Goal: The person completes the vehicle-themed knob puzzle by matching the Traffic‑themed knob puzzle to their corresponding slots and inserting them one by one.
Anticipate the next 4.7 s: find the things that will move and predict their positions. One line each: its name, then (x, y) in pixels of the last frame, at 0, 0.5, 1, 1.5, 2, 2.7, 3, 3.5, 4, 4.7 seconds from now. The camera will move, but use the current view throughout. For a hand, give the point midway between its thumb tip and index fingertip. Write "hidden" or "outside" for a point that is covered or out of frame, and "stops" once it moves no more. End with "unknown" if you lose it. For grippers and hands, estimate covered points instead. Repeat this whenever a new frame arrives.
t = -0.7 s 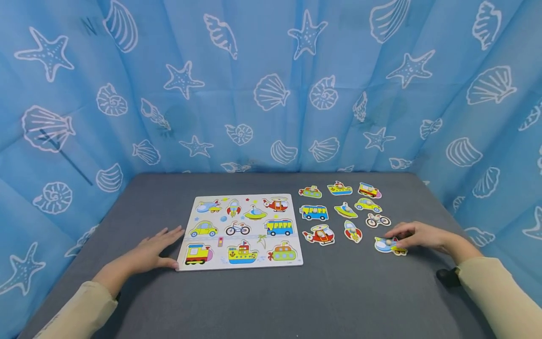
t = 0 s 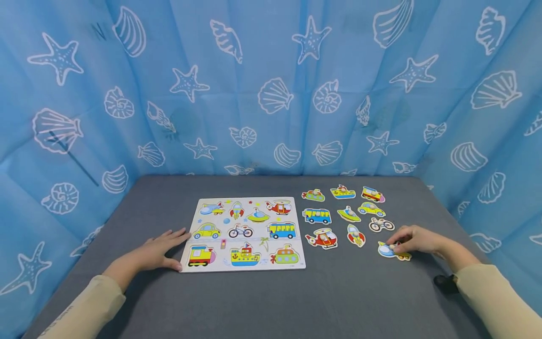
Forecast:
blue and yellow aircraft puzzle piece: (394, 251) (394, 251) (389, 246) (370, 241) (348, 238) (332, 233) (324, 230) (311, 225) (296, 222) (275, 215)
right hand: (395, 248) (396, 248) (391, 242) (371, 237) (348, 233) (334, 227) (326, 225) (314, 221) (297, 216) (277, 209)

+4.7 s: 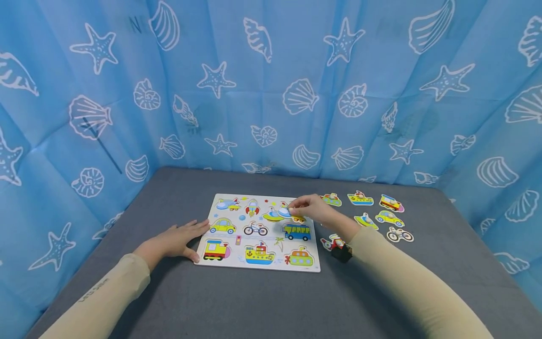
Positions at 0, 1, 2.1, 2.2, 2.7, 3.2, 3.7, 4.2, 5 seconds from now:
blue and yellow aircraft puzzle piece: (291, 216) (265, 213) (247, 208) (246, 208) (238, 207) (231, 205) stops
right hand: (294, 210) (268, 208) (250, 203) (249, 202) (241, 201) (235, 200) (230, 201) (229, 203) (240, 200)

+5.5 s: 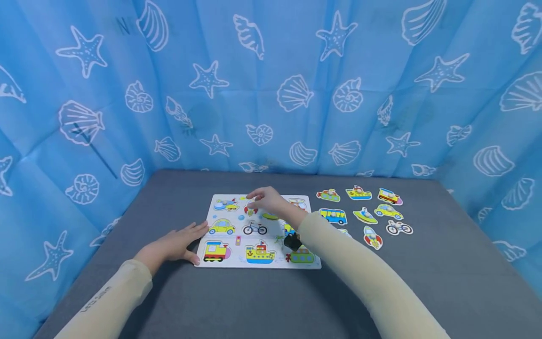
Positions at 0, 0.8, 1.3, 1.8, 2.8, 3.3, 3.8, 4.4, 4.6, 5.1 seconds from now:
right hand: (252, 202) (281, 207) (298, 209) (316, 210) (348, 222) (363, 227) (372, 232) (377, 237) stops

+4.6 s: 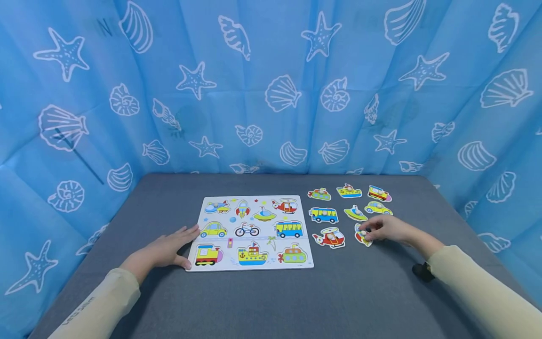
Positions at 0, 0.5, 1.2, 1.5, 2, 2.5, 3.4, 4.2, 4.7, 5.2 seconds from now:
rocket puzzle piece: (363, 235) (364, 235) (356, 232) (346, 224) (333, 221) (319, 218) (292, 212) (270, 209) (258, 209) (249, 209)
right hand: (366, 234) (367, 235) (360, 230) (350, 224) (337, 218) (325, 217) (299, 210) (276, 208) (263, 207) (255, 208)

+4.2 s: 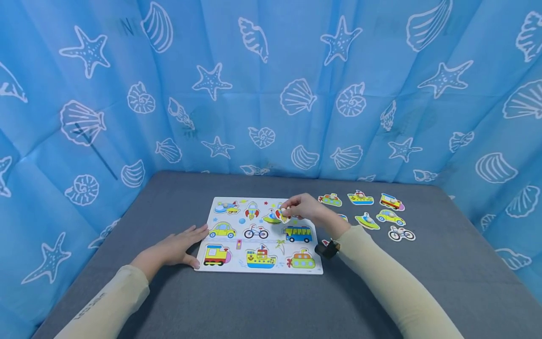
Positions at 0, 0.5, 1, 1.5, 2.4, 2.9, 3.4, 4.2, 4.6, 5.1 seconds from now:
rocket puzzle piece: (282, 213) (270, 212) (260, 212) (254, 211) stops
right hand: (287, 211) (274, 210) (265, 210) (259, 209) (255, 211) (255, 211) (257, 209) (290, 204) (305, 205) (324, 206)

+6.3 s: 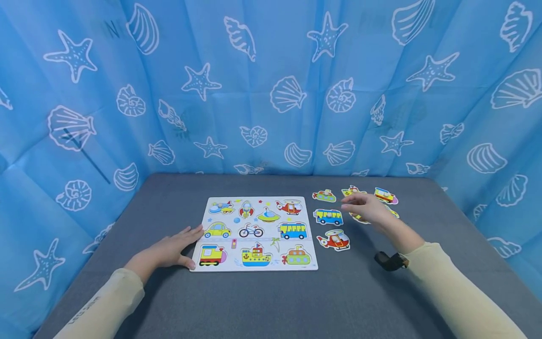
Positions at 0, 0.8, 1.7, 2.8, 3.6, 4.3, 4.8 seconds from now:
yellow flying saucer puzzle piece: (359, 218) (359, 218) (362, 216) (362, 216) (348, 212) (327, 212) (312, 212)
right hand: (346, 205) (363, 209) (367, 213) (368, 217) (353, 212) (333, 211) (318, 210)

